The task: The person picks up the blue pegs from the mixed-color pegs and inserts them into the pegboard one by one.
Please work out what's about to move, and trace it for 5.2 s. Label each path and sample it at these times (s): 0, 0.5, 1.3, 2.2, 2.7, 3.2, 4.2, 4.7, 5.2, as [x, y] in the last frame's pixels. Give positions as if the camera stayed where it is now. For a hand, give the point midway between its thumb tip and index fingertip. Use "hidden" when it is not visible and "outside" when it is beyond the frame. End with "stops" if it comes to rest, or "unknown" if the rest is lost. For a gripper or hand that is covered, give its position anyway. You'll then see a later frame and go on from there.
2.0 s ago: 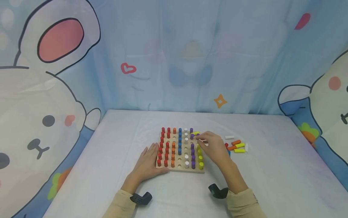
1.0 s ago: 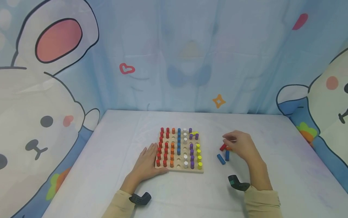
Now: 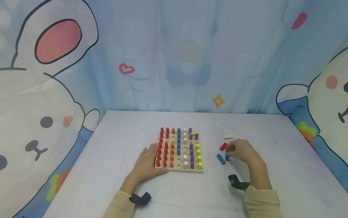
blue wooden peg: [227, 156] [227, 156] [227, 155] [227, 156] [227, 156] [226, 155] [225, 154] [223, 151] [219, 148]
right hand: [234, 152] [234, 153] [234, 155] [233, 155] [233, 157] [232, 156] [231, 154] [229, 151] [226, 148]

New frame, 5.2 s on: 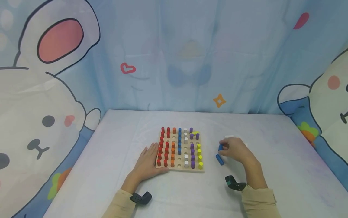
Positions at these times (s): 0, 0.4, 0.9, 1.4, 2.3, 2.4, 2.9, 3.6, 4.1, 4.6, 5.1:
blue wooden peg: [220, 148] [215, 147] [207, 146] [202, 144] [190, 148] [189, 149] [183, 153] [179, 158] stops
right hand: [227, 148] [222, 146] [214, 145] [209, 144] [196, 148] [196, 149] [192, 150] [187, 155] stops

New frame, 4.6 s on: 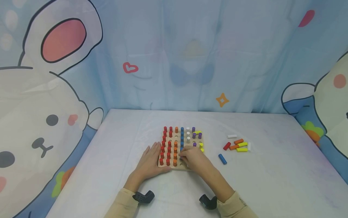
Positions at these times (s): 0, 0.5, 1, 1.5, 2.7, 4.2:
right hand: [189, 157] [189, 156] [195, 150] [210, 141] [231, 151] [227, 157]

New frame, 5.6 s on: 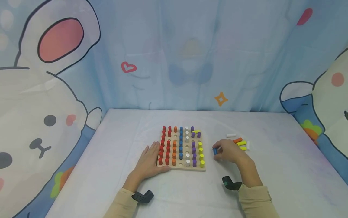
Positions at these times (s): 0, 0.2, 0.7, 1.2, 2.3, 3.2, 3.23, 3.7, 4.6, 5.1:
blue wooden peg: [215, 151] [214, 151] [214, 151] [215, 149] [214, 150] [209, 144] [209, 143] [204, 139] [184, 152] [180, 162]
right hand: [221, 153] [220, 152] [219, 151] [221, 150] [221, 146] [219, 142] [219, 142] [215, 140] [194, 153] [191, 160]

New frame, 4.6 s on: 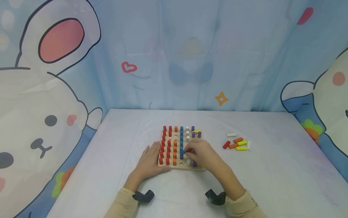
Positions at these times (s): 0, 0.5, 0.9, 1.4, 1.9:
blue wooden peg: [185, 152] [181, 161] stops
right hand: [194, 153] [191, 160] [190, 162] stops

